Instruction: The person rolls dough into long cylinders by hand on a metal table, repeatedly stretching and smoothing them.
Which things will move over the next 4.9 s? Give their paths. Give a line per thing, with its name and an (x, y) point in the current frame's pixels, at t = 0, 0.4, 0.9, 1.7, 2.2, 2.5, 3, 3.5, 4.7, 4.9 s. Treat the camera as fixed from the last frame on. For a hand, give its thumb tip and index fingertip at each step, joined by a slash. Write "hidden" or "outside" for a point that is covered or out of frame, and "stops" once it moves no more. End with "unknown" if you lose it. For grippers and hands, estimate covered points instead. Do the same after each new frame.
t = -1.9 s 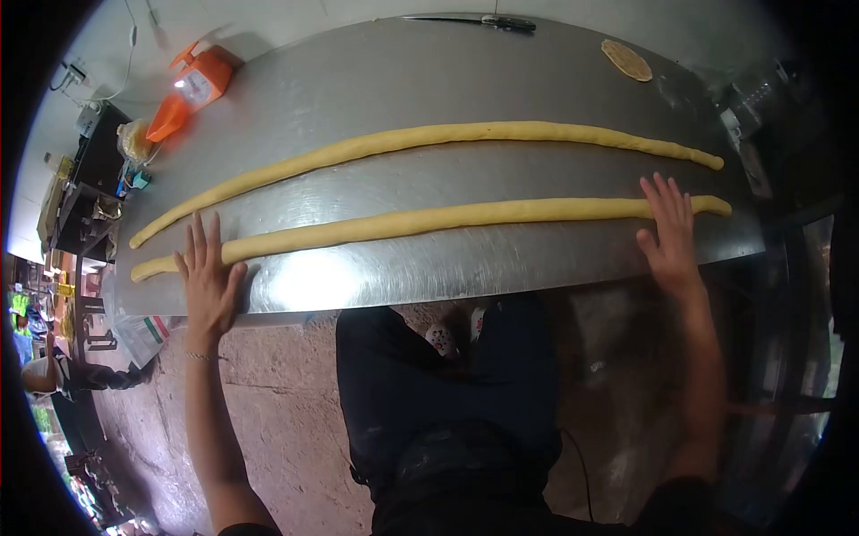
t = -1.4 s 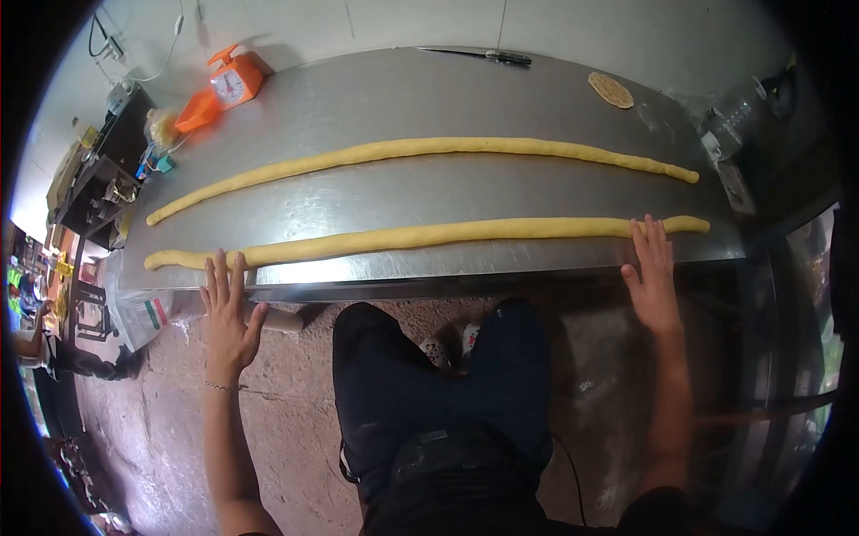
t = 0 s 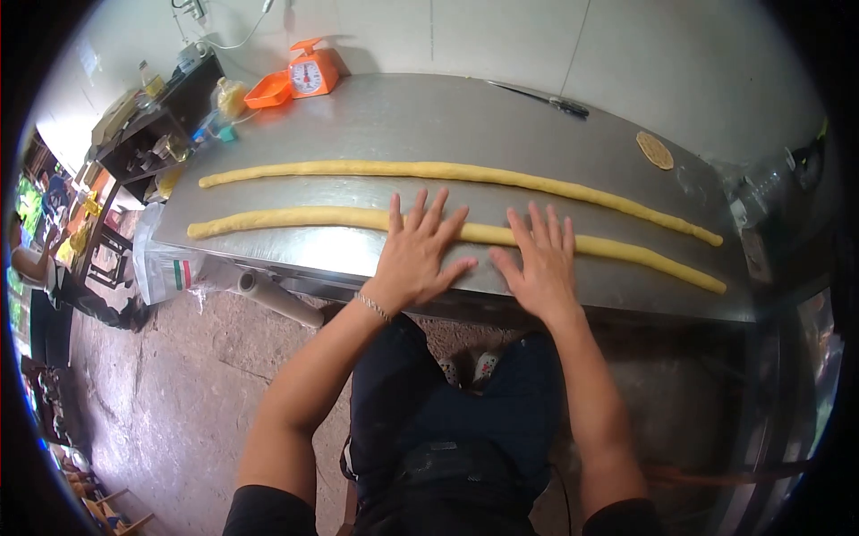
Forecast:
long yellow dough rope: (467, 232) (466, 213) (464, 237) (475, 229) (476, 212) (465, 236) (449, 231) (460, 223) (485, 233) (483, 231)
left hand: (475, 262)/(462, 205) (479, 218)/(461, 164) (470, 276)/(453, 217) (461, 262)/(449, 207) (458, 225)/(444, 173) (441, 285)/(431, 225) (426, 280)/(415, 221) (402, 261)/(381, 203) (371, 278)/(351, 215) (376, 247)/(353, 193)
right hand: (494, 254)/(517, 211) (501, 214)/(528, 169) (513, 275)/(539, 227) (525, 265)/(548, 216) (537, 225)/(560, 186) (550, 281)/(572, 230) (562, 281)/(582, 231) (576, 271)/(597, 226) (612, 291)/(633, 249) (614, 271)/(636, 234)

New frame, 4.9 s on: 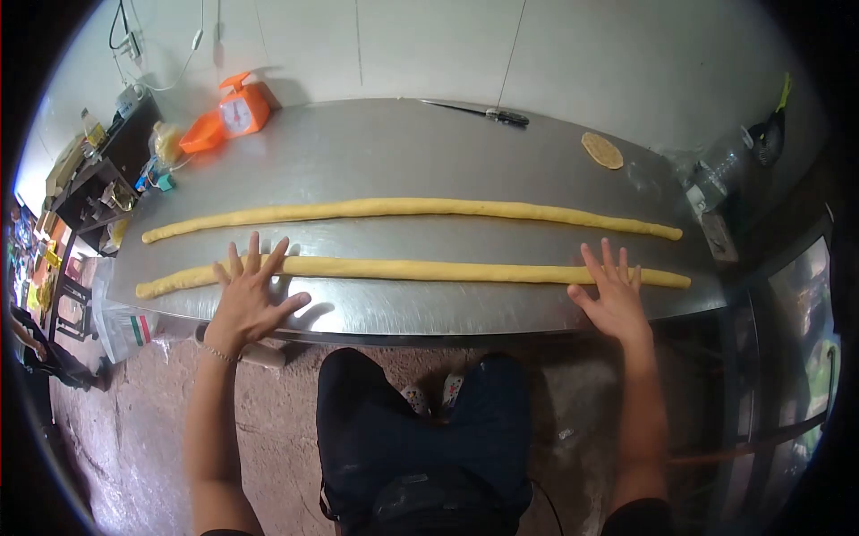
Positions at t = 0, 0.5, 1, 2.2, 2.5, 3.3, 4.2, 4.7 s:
long yellow dough rope: (419, 269) (414, 275) (406, 288) (428, 266) (486, 256) (465, 274) (481, 249) (476, 248)
left hand: (310, 300)/(283, 243) (305, 304)/(275, 243) (289, 323)/(259, 263) (221, 294)/(203, 258) (220, 242)/(205, 213) (203, 219)/(193, 191) (187, 240)/(186, 218) (192, 249)/(192, 224)
right hand: (567, 290)/(587, 246) (577, 287)/(600, 251) (598, 310)/(614, 273) (609, 283)/(620, 249) (610, 260)/(632, 229) unknown

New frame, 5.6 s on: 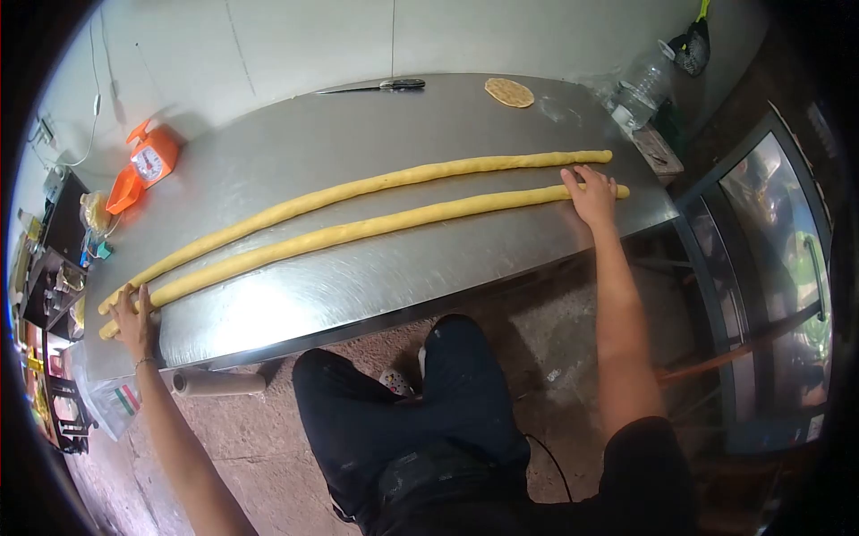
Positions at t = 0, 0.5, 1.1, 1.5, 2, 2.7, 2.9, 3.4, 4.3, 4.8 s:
long yellow dough rope: (360, 229) (361, 229) (359, 230) (360, 230) (360, 230) (359, 229) (358, 230) (354, 230) (288, 241) (292, 291)
left hand: (142, 300)/(132, 282) (146, 297)/(131, 283) (145, 294)/(131, 286) (145, 292)/(131, 285) (142, 290)/(130, 286) (144, 292)/(130, 285) (143, 291)/(130, 285) (145, 290)/(131, 284) (275, 216)/(247, 187) (324, 337)/(277, 272)

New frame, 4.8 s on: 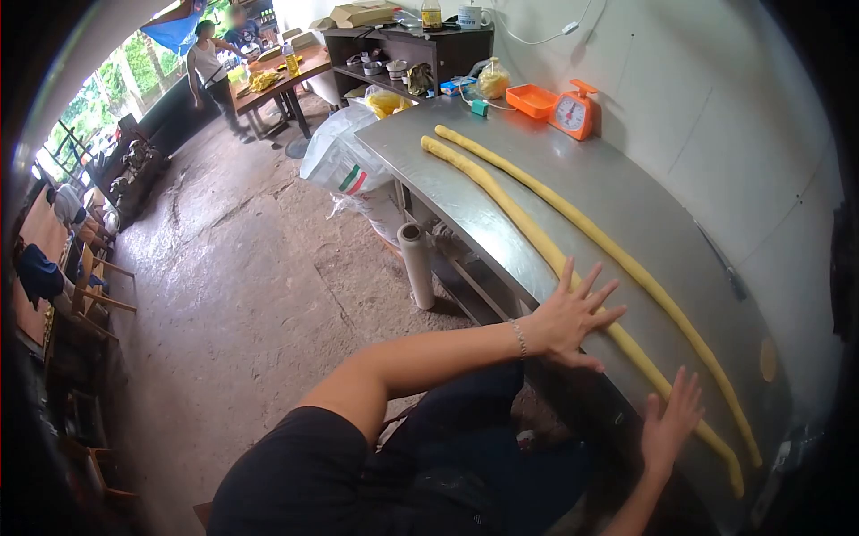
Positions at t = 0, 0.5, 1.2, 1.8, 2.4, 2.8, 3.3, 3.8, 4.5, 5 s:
long yellow dough rope: (608, 323) (612, 276) (619, 280) stops
left hand: (601, 370)/(623, 305) (651, 297)/(653, 236) (658, 271)/(651, 226) (656, 270)/(647, 230) (655, 270)/(643, 235) (654, 269)/(642, 237) (654, 268)/(641, 237) (653, 268)/(640, 237) (653, 268)/(640, 238) (654, 278)/(643, 234)
right hand: (653, 394)/(684, 371) (691, 338)/(716, 318) (703, 330)/(720, 315) (703, 333)/(714, 325) (703, 333)/(710, 329) (703, 333)/(709, 330) unknown

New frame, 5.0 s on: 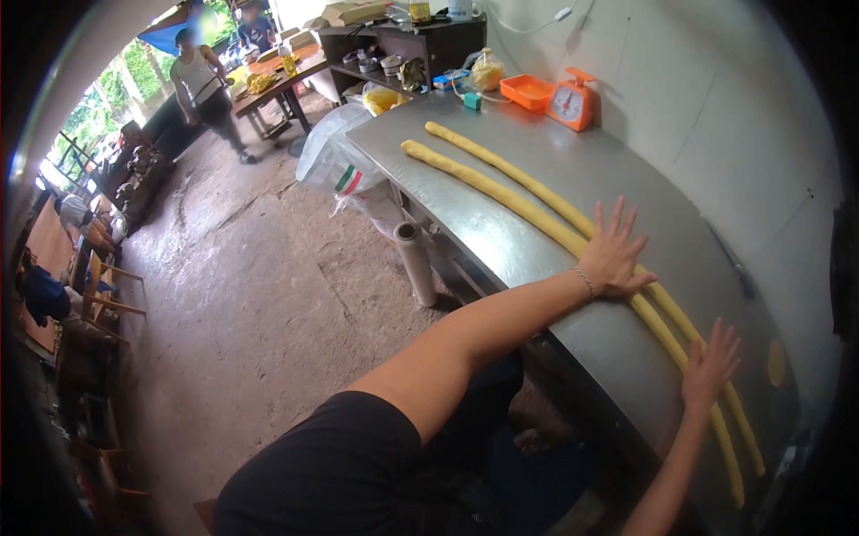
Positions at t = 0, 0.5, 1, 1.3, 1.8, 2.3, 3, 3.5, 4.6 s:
long yellow dough rope: (621, 285) (598, 325) (611, 292) (612, 294) (608, 290) (610, 291) (604, 281) (580, 263) (581, 266)
left hand: (655, 281)/(644, 233) (579, 373)/(606, 305) (634, 299)/(629, 240) (629, 288)/(628, 245) (373, 152)/(368, 168) (400, 238)/(391, 250) (426, 208)/(412, 205) (448, 164)/(441, 139) (445, 139)/(437, 113)
right hand: (696, 341)/(720, 324) (643, 434)/(682, 405) (700, 364)/(724, 347) (700, 367)/(723, 351) (698, 371)/(720, 354) stops

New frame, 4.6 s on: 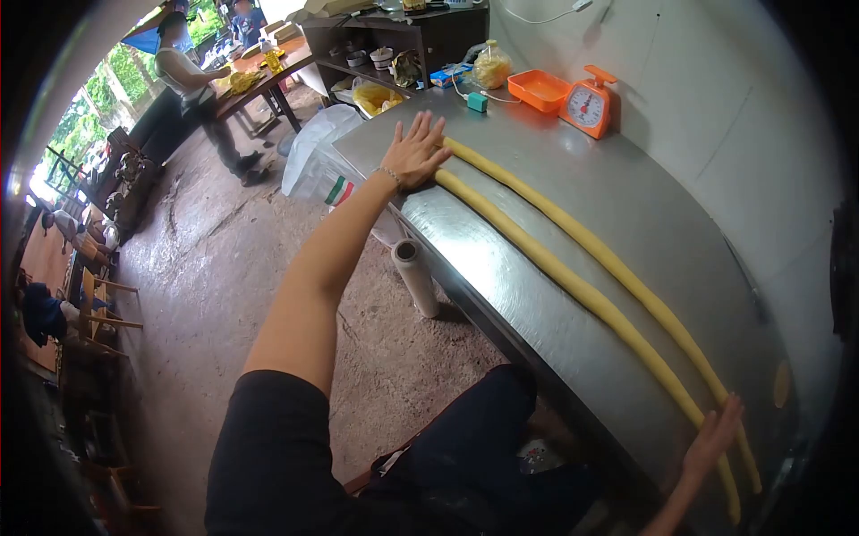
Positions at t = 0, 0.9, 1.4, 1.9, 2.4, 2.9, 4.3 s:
long yellow dough rope: (604, 310) (611, 312) (642, 341) (663, 381) (657, 382) (661, 344) (644, 369)
left hand: (448, 151)/(438, 118) (523, 170)/(501, 127) (522, 201)/(511, 156) (637, 414)/(661, 346) (678, 438)/(700, 377) (711, 382)/(716, 322) (531, 330)/(548, 267)
right hand: (714, 412)/(734, 395) (712, 412)/(731, 394) (710, 413)/(731, 395) (694, 434)/(719, 415) (667, 403)/(698, 379) (700, 358)/(740, 342) (687, 486)/(714, 464)

